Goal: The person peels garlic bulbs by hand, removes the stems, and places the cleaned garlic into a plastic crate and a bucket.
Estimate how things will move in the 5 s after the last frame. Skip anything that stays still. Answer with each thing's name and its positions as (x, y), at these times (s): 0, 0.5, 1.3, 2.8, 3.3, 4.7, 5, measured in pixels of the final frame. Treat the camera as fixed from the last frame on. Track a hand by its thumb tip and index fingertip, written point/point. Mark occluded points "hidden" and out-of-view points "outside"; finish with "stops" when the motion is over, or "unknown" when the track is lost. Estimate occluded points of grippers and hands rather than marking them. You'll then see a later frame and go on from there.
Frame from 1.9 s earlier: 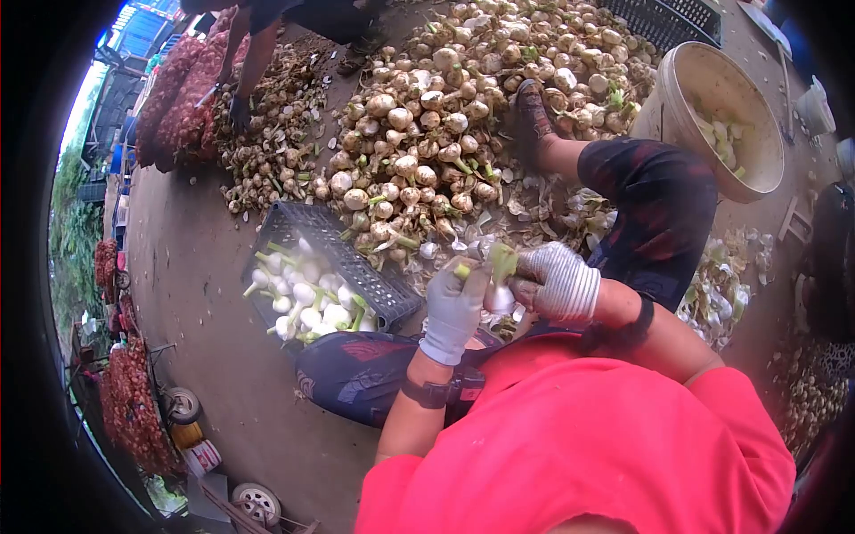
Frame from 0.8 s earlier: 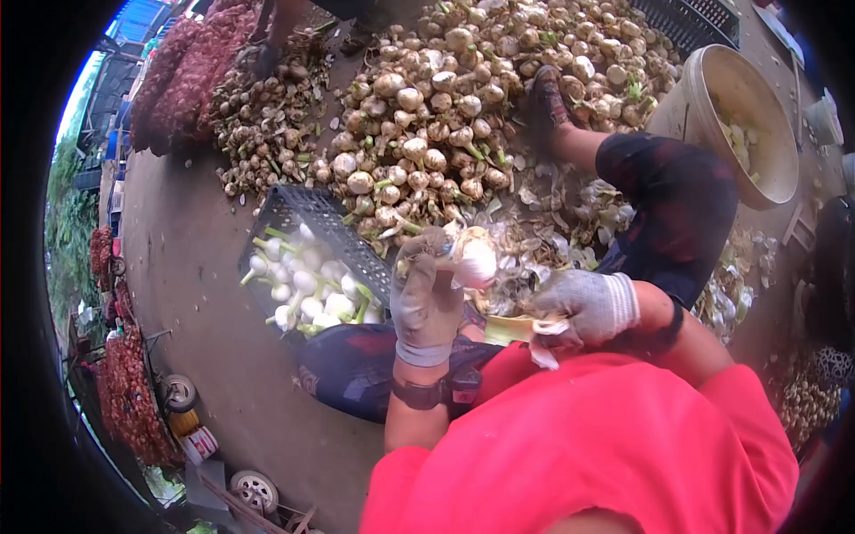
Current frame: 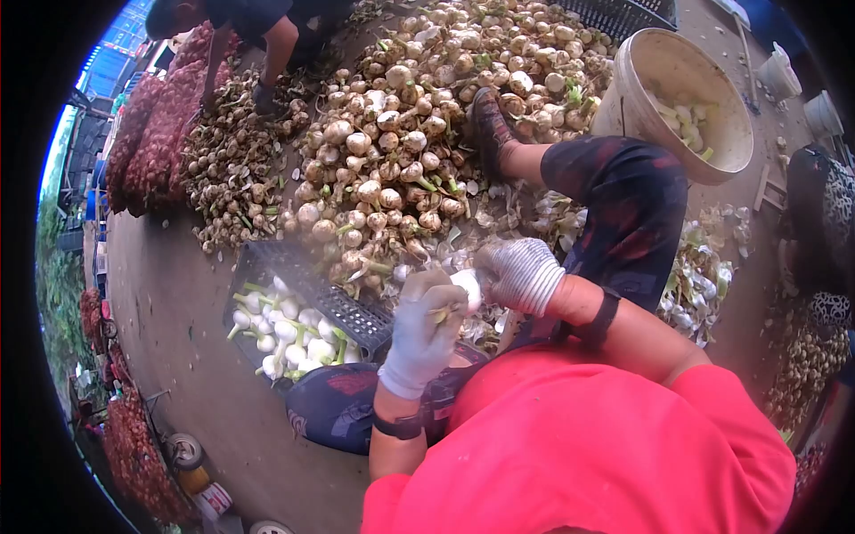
small garlic bulb with green stem: (462, 290) (428, 275) (425, 287) (455, 341) (441, 363) (393, 361) (325, 346)
garlic bulb: hidden hidden hidden (454, 313) (456, 292) (394, 321) (321, 304)
left hand: (462, 312)/(460, 298) (378, 280)/(400, 261) (404, 272)/(419, 265) (458, 331)/(432, 288) (431, 326)/(422, 304) (392, 341)/(374, 323) (310, 327)/(305, 311)
right hand: (483, 287)/(487, 273) (476, 279)/(455, 247) (443, 285)/(442, 292) (473, 289)/(467, 288) (486, 322)/(478, 331) (510, 309)/(490, 290) (467, 296)/(451, 281)

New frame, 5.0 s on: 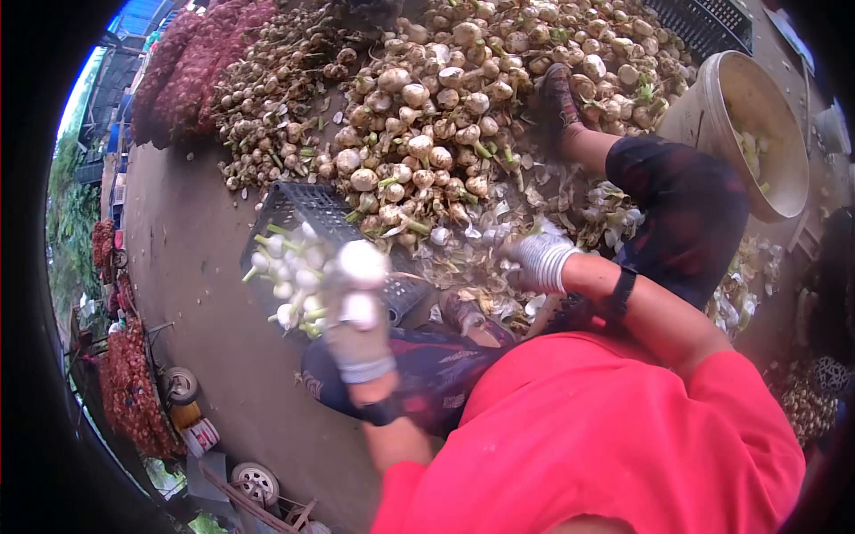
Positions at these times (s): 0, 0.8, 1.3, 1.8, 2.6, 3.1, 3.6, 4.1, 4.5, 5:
small garlic bulb with green stem: (358, 311) (474, 276) (511, 337) (516, 339) (504, 327) (527, 349) (464, 318) (372, 306) (457, 270) (473, 296)
garlic bulb: hidden (469, 240) (517, 300) (524, 294) (542, 288) (548, 306) (479, 264) hidden hidden hidden
left hand: (345, 288)/(340, 269) (467, 239)/(467, 225) (528, 316)/(515, 269) (494, 285)/(515, 272) (515, 299)/(510, 279) (528, 323)/(547, 308) (428, 289)/(450, 267) (350, 281)/(334, 264) (455, 239)/(457, 234) (465, 264)/(474, 227)
right hand: (518, 278)/(501, 258) (485, 247)/(468, 212) (531, 270)/(531, 285) (567, 296)/(555, 307) (589, 266)/(596, 244) (573, 257)/(577, 249) (655, 334)/(630, 314) (524, 217)/(517, 193) (475, 158)/(489, 156) (525, 230)/(509, 205)

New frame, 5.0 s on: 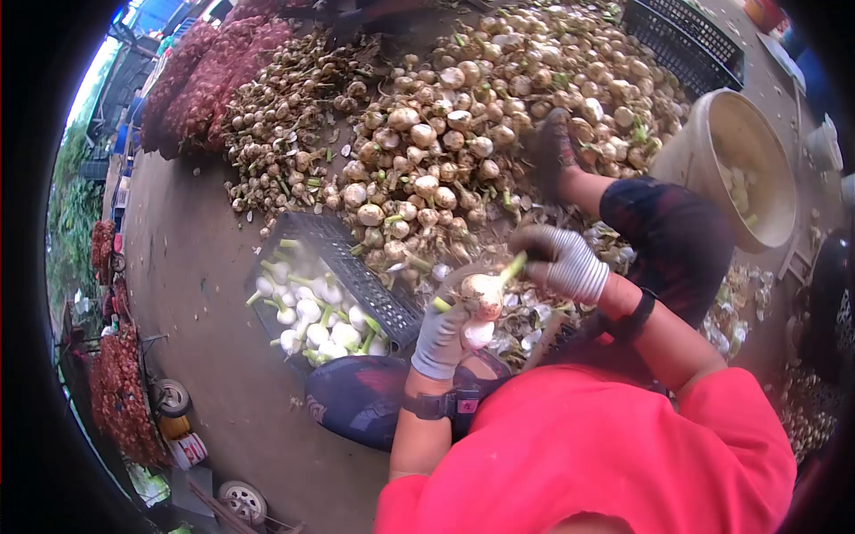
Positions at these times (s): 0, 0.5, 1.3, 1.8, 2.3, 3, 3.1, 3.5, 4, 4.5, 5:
small garlic bulb with green stem: (477, 331) (501, 353) (507, 377) (505, 362) (455, 394) (460, 346) (461, 345) (462, 342) (431, 323) (475, 308) (493, 343)
garlic bulb: (482, 294) (519, 321) (522, 333) (542, 305) (477, 355) (473, 310) (475, 310) (482, 310) hidden hidden hidden
garlic bulb: hidden hidden hidden hidden hidden hidden hidden hidden hidden (461, 266) (498, 318)
left hand: (471, 302)/(479, 268) (541, 345)/(507, 289) (491, 329)/(516, 314) (506, 327)/(501, 304) (419, 368)/(445, 348) (433, 314)/(453, 303) (433, 313)/(454, 303) (463, 325)/(462, 307) (439, 312)/(433, 296) (465, 281)/(458, 270) (512, 333)/(490, 290)
right hand: (524, 272)/(510, 249) (551, 292)/(533, 280) (557, 325)/(552, 334) (554, 327)/(554, 345) (575, 346)/(577, 341) (603, 320)/(598, 325) (581, 312)/(581, 304) (509, 316)/(509, 311) (436, 203)/(433, 176) (477, 256)/(469, 246) (513, 296)/(521, 308)

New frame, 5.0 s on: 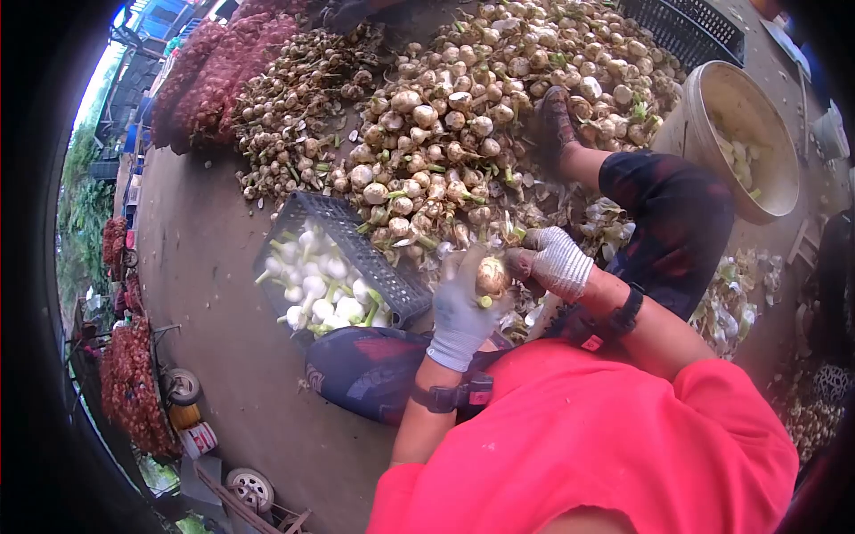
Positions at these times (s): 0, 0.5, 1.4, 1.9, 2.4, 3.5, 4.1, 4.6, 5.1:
small garlic bulb with green stem: (485, 302) (490, 320) (488, 316) (474, 327) (510, 373) (521, 235) hidden hidden hidden
garlic bulb: (490, 276) (499, 296) (512, 265) (494, 306) (540, 335) hidden hidden hidden hidden
garlic bulb: hidden hidden hidden hidden hidden hidden (475, 180) (508, 273) (487, 295)
left hand: (505, 293)/(481, 247) (515, 312)/(494, 268) (487, 282)/(488, 258) (473, 300)/(470, 277) (513, 337)/(526, 296) (513, 246)/(508, 213) (478, 192)/(469, 172) (523, 291)/(495, 241) (463, 286)/(464, 267)
right hand: (505, 253)/(513, 268) (510, 273)/(520, 290) (547, 287)/(549, 299) (569, 285)/(563, 264) (525, 287)/(522, 286) (538, 248)/(522, 213) (616, 159)/(610, 148) (521, 252)/(526, 275) (531, 298)/(504, 290)

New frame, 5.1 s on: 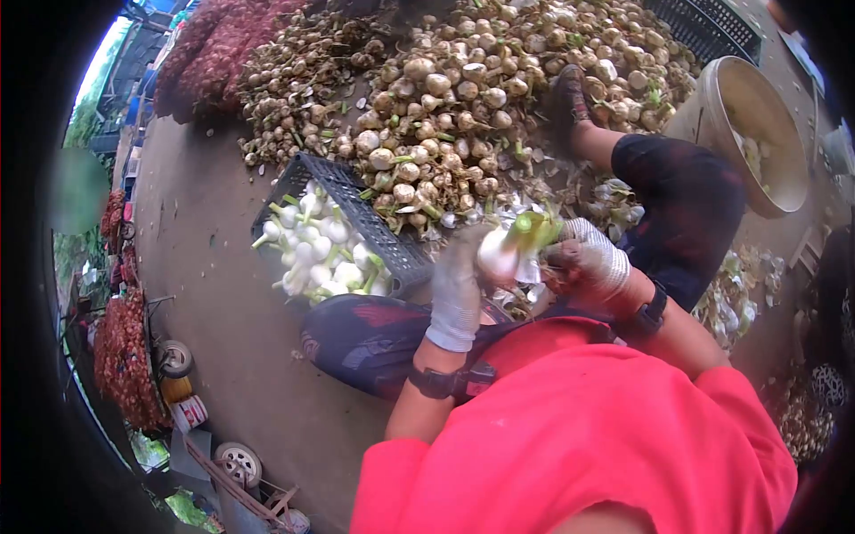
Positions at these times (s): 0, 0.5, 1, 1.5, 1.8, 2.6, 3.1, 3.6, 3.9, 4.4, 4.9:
garlic bulb: (500, 255) (517, 294) (442, 224) hidden hidden hidden hidden hidden hidden hidden hidden
garlic bulb: hidden hidden hidden (400, 176) (406, 171) (526, 257) (521, 241) (477, 233) (501, 229) (497, 229) (484, 250)
left hand: (475, 245)/(477, 226) (464, 263)/(482, 263) (383, 231)/(403, 226) (413, 169)/(381, 168) (421, 170)/(390, 166) (536, 269)/(519, 219) (488, 248)/(513, 219) (437, 222)/(473, 206) (496, 226)/(491, 205) (507, 223)/(494, 208) (453, 247)/(467, 225)
right hand: (547, 261)/(519, 250) (554, 251)/(559, 241) (592, 241)/(590, 221) (561, 237)/(561, 227) (545, 223)/(538, 212) (549, 232)/(549, 246) (570, 254)/(541, 255) (610, 224)/(577, 210) (532, 247)/(540, 239) (517, 244)/(523, 246) (546, 252)/(554, 254)

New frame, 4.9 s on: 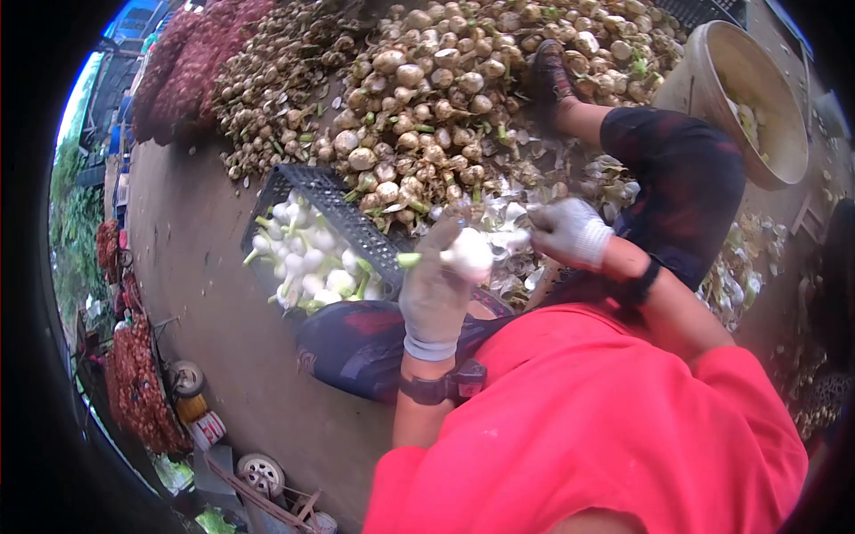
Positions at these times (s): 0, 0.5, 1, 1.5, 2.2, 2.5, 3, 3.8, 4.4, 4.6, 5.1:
garlic bulb: (468, 254) (468, 262) (395, 239) hidden hidden hidden hidden hidden hidden hidden hidden
garlic bulb: hidden hidden hidden hidden (503, 239) (521, 246) (512, 256) (486, 246) (444, 258) (469, 241) (754, 104)
left hand: (433, 254)/(447, 228) (431, 241)/(448, 232) (368, 235)/(374, 223) (423, 189)/(402, 177) (508, 256)/(490, 204) (510, 260)/(511, 210) (490, 239)/(497, 225) (469, 234)/(461, 223) (401, 243)/(419, 225) (430, 226)/(444, 211) (527, 200)/(519, 189)
right hand: (535, 246)/(545, 247) (492, 275)/(478, 248) (499, 280)/(479, 286) (546, 203)/(530, 204) (515, 204)/(518, 228) (537, 218)/(535, 239) (545, 262)/(534, 269) (523, 256)/(529, 229) (566, 272)/(568, 274) (565, 239)/(547, 200) (746, 122)/(748, 82)

